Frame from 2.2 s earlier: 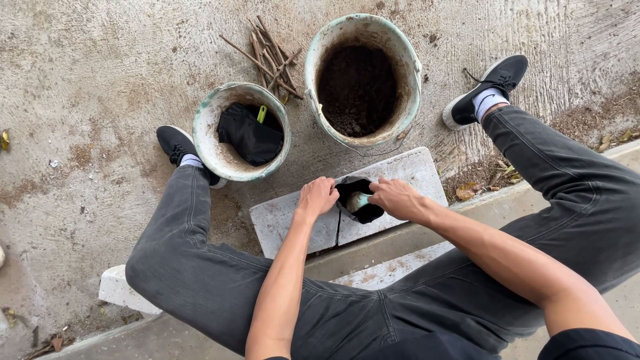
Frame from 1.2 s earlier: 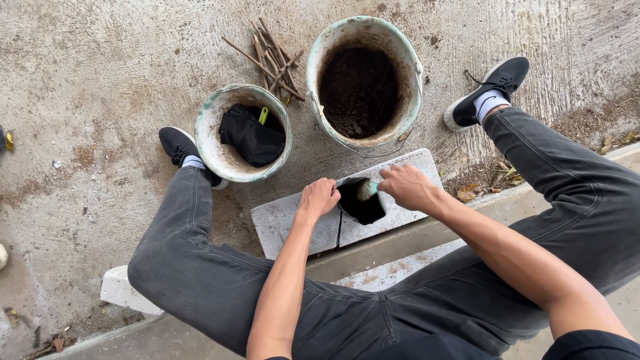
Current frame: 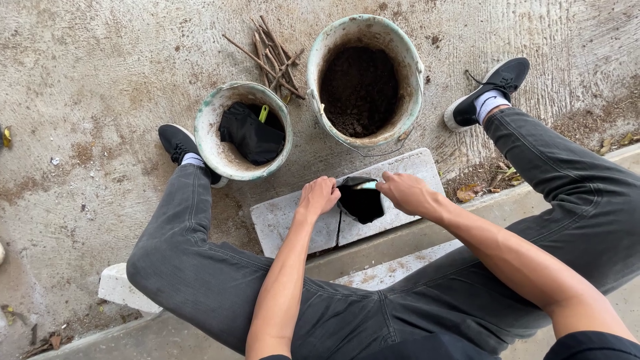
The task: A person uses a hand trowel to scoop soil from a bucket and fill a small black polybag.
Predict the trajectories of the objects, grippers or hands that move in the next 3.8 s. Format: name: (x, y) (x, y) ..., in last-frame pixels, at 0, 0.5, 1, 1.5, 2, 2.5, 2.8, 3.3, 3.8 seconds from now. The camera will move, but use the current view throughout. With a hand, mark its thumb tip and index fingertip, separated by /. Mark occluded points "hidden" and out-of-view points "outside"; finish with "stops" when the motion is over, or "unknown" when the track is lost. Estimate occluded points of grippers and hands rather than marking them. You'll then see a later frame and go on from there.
teal hand trowel: (370, 185) (371, 192) (362, 195) (364, 194) (374, 133) (377, 70) (369, 80) (364, 83) (355, 75)
left hand: (336, 193)/(330, 197) (336, 192)/(330, 196) (336, 193)/(330, 197) (339, 195)/(331, 199) (339, 192)/(331, 196) (343, 187)/(331, 193) (341, 186)/(331, 192) (342, 181)/(331, 190) (346, 174)/(333, 182)
right hand: (394, 189)/(385, 191) (393, 206)/(393, 211) (386, 202)/(383, 203) (395, 198)/(388, 200) (404, 140)/(404, 146) (393, 90)/(396, 86) (382, 94)/(388, 100) (374, 93)/(383, 96) (369, 84)/(371, 87)

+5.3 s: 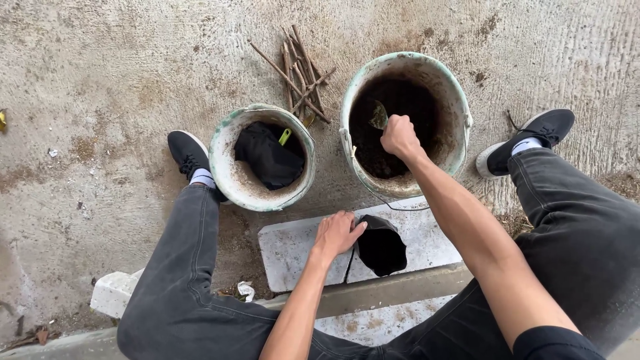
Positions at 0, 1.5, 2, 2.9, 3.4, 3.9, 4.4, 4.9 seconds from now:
teal hand trowel: (380, 118) (392, 130) (389, 129) (391, 126) (373, 126) (406, 114) (407, 117) (373, 132)
right hand: (389, 136)/(391, 139) (402, 144)/(404, 149) (399, 145)/(402, 147) (405, 142)/(405, 147) (385, 138)/(387, 145) (415, 132)/(418, 139) (410, 127)/(416, 139) (391, 151)/(388, 145)

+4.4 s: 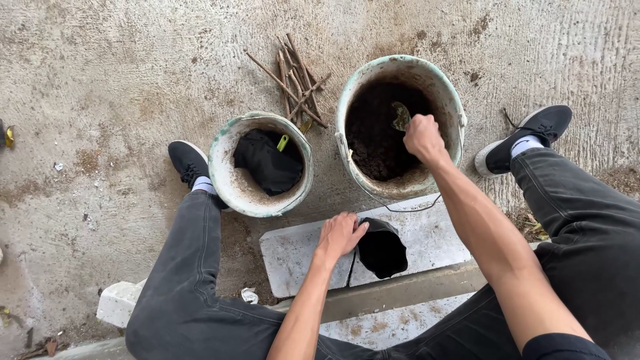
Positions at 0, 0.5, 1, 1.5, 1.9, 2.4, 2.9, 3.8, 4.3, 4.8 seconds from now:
teal hand trowel: (402, 118) (369, 134) (396, 135) (383, 127) (383, 137) (367, 148) (371, 154) (369, 143) (380, 139) (375, 154)
right hand: (406, 128)/(412, 140) (388, 153)/(385, 147) (409, 146)/(412, 150) (397, 144)/(396, 148) (403, 148)/(403, 149) (388, 164)/(389, 159) (387, 167)/(389, 167) (387, 161)/(389, 162) (395, 145)/(396, 149) (384, 156)/(391, 157)

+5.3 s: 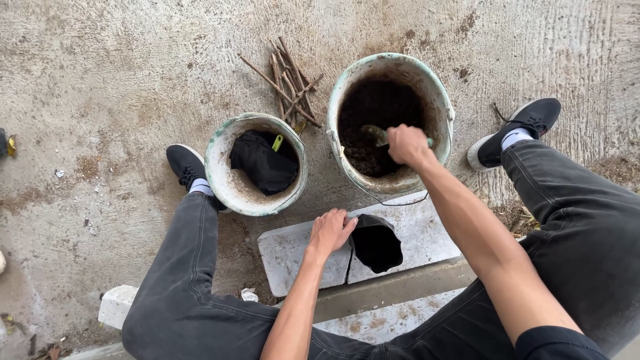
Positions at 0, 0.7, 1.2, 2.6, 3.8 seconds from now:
teal hand trowel: (378, 136) (369, 157) (385, 140) (400, 241) (382, 248)
left hand: (356, 223)/(344, 229) (357, 222)/(345, 228) (361, 235)/(349, 236) (354, 233)/(346, 237) (351, 240)/(343, 244)
right hand: (392, 153)/(398, 150) (382, 151)/(386, 157) (397, 144)/(402, 153) (415, 239)/(421, 247) (410, 260)/(397, 253)

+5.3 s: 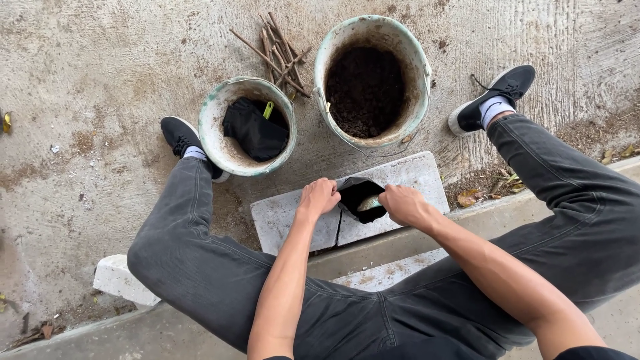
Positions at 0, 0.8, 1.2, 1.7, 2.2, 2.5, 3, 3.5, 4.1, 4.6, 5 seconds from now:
teal hand trowel: (370, 203) (384, 208) (373, 204) (376, 199) (356, 198) (361, 197) (375, 203) (374, 200) (373, 202) (376, 209) (379, 201)
right hand: (399, 210)/(394, 209) (408, 202)/(406, 207) (399, 207)/(395, 210) (401, 199)/(398, 201) (383, 208)/(372, 208) (386, 204)/(374, 201) (397, 203)/(395, 207) (399, 200)/(393, 207) (397, 201)/(390, 206) (401, 205)/(393, 212) (405, 199)/(396, 204)

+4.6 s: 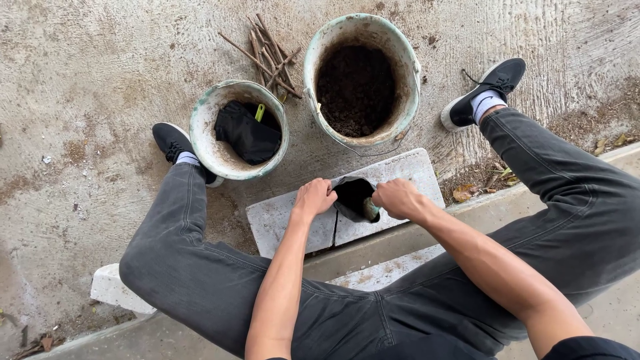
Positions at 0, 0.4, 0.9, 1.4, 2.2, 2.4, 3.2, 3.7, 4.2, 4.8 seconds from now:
teal hand trowel: (371, 207) (374, 199) (358, 200) (360, 195) (366, 175) (365, 177) (358, 186) (359, 181) (363, 179) (359, 169)
left hand: (333, 196)/(325, 199) (335, 194)/(326, 199) (336, 194)/(325, 199) (337, 194)/(325, 199) (338, 211)/(329, 213) (339, 213)/(328, 219) (339, 215)/(327, 219) (338, 207)/(329, 215) (341, 207)/(327, 212) (338, 205)/(326, 206)
right hand: (395, 202)/(388, 210) (399, 196)/(390, 202) (384, 196)/(373, 199) (385, 192)/(375, 198) (377, 196)/(385, 203) (378, 199)/(387, 204) (376, 203)/(381, 204) (378, 200)/(386, 200) (375, 198)/(389, 198) (372, 188)/(383, 191)

